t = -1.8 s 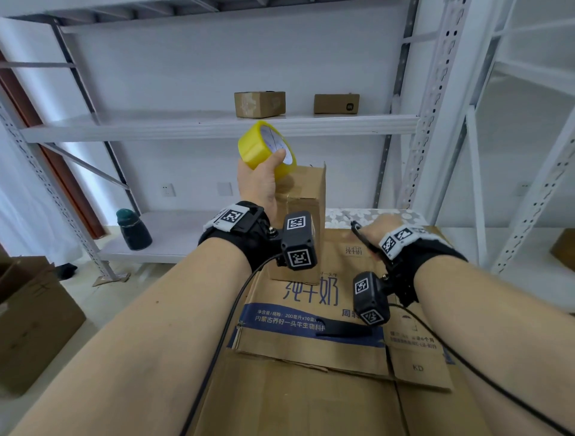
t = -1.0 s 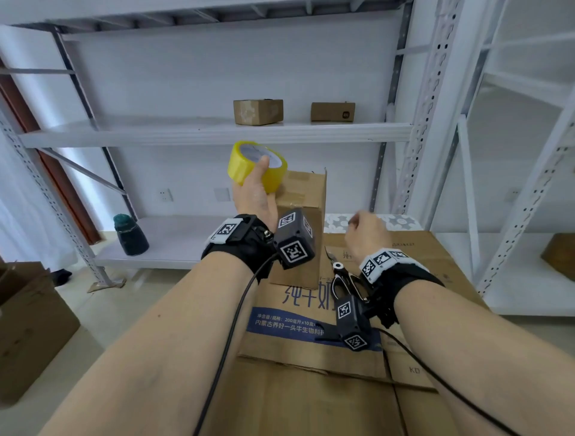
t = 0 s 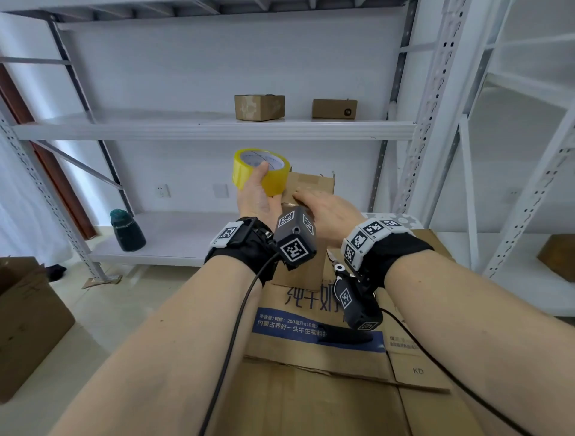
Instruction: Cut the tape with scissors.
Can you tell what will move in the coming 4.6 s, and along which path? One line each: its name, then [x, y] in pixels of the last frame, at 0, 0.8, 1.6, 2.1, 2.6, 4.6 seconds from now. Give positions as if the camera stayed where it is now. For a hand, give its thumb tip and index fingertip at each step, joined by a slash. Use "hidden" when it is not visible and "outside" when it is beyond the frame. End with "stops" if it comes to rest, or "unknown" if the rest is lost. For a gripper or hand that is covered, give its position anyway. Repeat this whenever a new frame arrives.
yellow tape roll: [261, 171] [261, 172] [259, 175] [252, 182] [247, 179] [226, 219]
small tall brown cardboard box: [309, 227] [309, 227] [309, 227] [307, 232] [316, 239] [341, 261]
left hand: [273, 165]/[271, 169] [271, 169]/[264, 168] [267, 172]/[268, 169] [259, 174]/[266, 180] [253, 173]/[265, 182] [235, 224]/[243, 231]
right hand: [291, 218]/[297, 200] [288, 227]/[285, 192] [293, 207]/[301, 192] [310, 197]/[313, 210] [301, 195]/[320, 219] [345, 236]/[356, 216]

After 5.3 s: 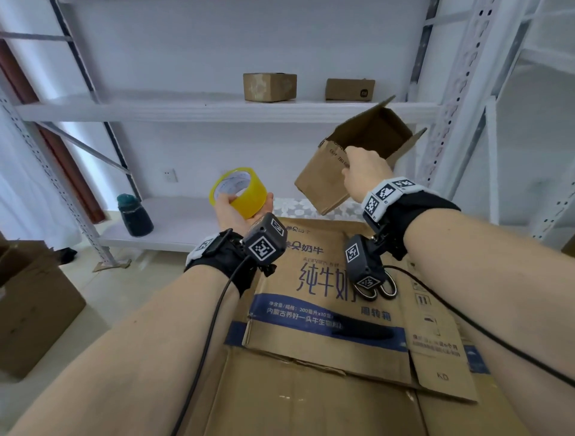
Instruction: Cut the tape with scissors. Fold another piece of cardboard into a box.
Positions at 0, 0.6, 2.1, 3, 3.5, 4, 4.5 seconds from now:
yellow tape roll: [239, 192] [233, 192] [289, 222] [321, 272] [436, 283] [486, 304] [489, 300]
black and white scissors: [379, 282] [379, 282] [379, 282] [396, 300] [510, 326] [521, 338] [532, 352]
small tall brown cardboard box: [352, 157] [295, 171] [282, 178] stops
left hand: [245, 194]/[247, 200] [236, 194]/[241, 195] [293, 216]/[295, 221] [331, 271]/[326, 278] [441, 281]/[432, 283] [488, 291]/[471, 302] [457, 290]/[431, 289]
right hand: [347, 167]/[349, 167] [303, 172]/[302, 178] [348, 225]/[349, 192] [383, 306]/[405, 312] [491, 332]/[514, 347] [502, 285]/[486, 295] [530, 297]/[522, 304]

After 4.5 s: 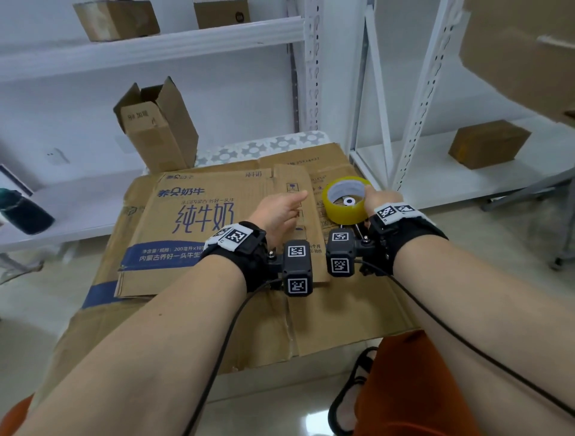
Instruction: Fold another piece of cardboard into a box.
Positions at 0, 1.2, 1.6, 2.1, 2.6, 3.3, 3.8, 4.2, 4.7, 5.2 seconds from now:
yellow tape roll: [346, 200] [342, 204] [342, 204] [342, 204] [341, 193] [308, 169] stops
cardboard milk carton with blue stripe: [211, 223] [201, 217] [199, 224] [196, 223] [196, 223] [196, 223] [196, 223] [196, 223] [190, 221] [141, 182]
black scissor blade cover: [221, 247] [221, 247] [213, 253] [249, 218] [264, 184] [324, 173] [326, 209] stops
left hand: [308, 196]/[299, 203] [123, 241]/[126, 254] [130, 250]/[115, 253] [244, 222]/[249, 231] [270, 193]/[282, 192] [321, 196]/[320, 198] [277, 186]/[290, 187] [143, 232]/[126, 213] [93, 240]/[91, 254] [42, 195]/[50, 185]
right hand: [375, 188]/[375, 197] [263, 211]/[292, 204] [213, 257]/[229, 240] [259, 229]/[263, 219] [354, 209]/[349, 195] [358, 173]/[358, 169] [326, 190]/[324, 180] [256, 230]/[282, 208] [251, 218]/[291, 211] [198, 185]/[233, 166]

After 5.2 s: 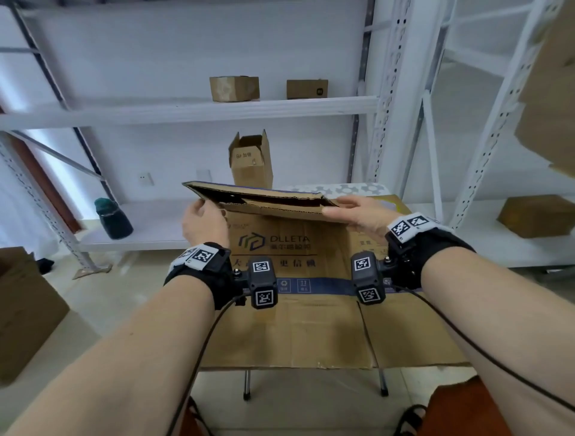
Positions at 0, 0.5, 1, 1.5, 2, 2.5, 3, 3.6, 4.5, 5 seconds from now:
cardboard milk carton with blue stripe: [270, 201] [270, 205] [278, 187] [283, 179] [288, 183] [286, 184] [288, 189] stops
left hand: [210, 200]/[207, 195] [220, 202]/[216, 205] [231, 191]/[215, 186] [213, 146]/[195, 144] [213, 143]/[221, 144] [212, 141]/[214, 138] [241, 142]/[248, 147] [293, 154]/[257, 129] [277, 116]/[260, 135] [244, 142]/[251, 150]
right hand: [319, 208]/[333, 200] [324, 203]/[330, 212] [341, 171]/[341, 186] [359, 142]/[352, 144] [363, 137]/[362, 118] [308, 127]/[313, 129] [291, 115]/[293, 120] [351, 98]/[351, 124] [335, 119]/[353, 123] [343, 119]/[352, 138]

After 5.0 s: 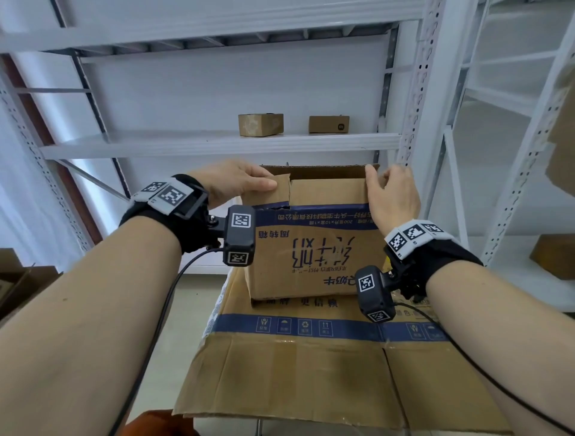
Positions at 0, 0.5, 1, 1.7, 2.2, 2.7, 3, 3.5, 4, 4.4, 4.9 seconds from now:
left hand: [275, 185]/[281, 192] [278, 192]/[281, 195] [275, 192]/[270, 190] [286, 186]/[291, 192] [286, 166]/[289, 162] [280, 186]/[290, 181] [289, 188]/[293, 183] [296, 204]/[298, 186] [299, 206]/[292, 184] [320, 220]/[305, 180] [336, 222]/[314, 184]
right hand: [370, 164]/[379, 181] [374, 165]/[379, 182] [296, 187]/[311, 185] [298, 187]/[306, 186] [302, 185]/[306, 185] [305, 185]/[308, 186] [308, 187]/[312, 196] [385, 180]/[389, 176] [384, 181]/[373, 187] [384, 185]/[376, 181] [382, 183]/[373, 180]

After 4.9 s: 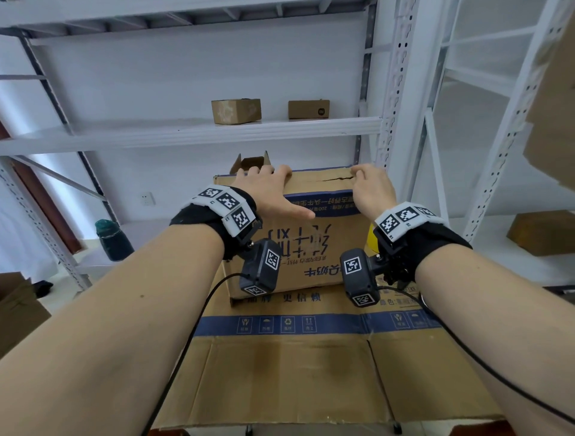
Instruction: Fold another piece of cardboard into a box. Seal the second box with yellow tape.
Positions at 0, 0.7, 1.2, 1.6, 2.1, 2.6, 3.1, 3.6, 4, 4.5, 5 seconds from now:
yellow tape roll: [372, 239] [372, 239] [372, 239] [372, 239] [372, 239] [372, 239] [372, 239] [372, 239] [372, 239] [372, 239] [388, 234]
cardboard milk carton with blue stripe: [296, 232] [297, 229] [308, 239] [294, 232] [289, 229] [304, 216] [303, 218] [291, 246] [291, 274] stops
left hand: [314, 214]/[291, 174] [315, 197]/[298, 162] [347, 225]/[321, 184] [372, 193]/[354, 177] [362, 212]/[372, 175] [374, 219]/[395, 168] [361, 245]/[365, 175] [354, 290]/[378, 221] [376, 322]/[366, 267] [370, 249]/[375, 243] [356, 230]/[362, 229]
right hand: [362, 170]/[353, 167] [380, 164]/[366, 181] [411, 215]/[398, 222] [431, 255]/[423, 258] [401, 247]/[399, 237] [390, 190]/[375, 214] [371, 215]/[363, 238] [365, 242]/[352, 249] [385, 260]/[369, 276] [397, 250]/[395, 255] [382, 248]/[383, 243]

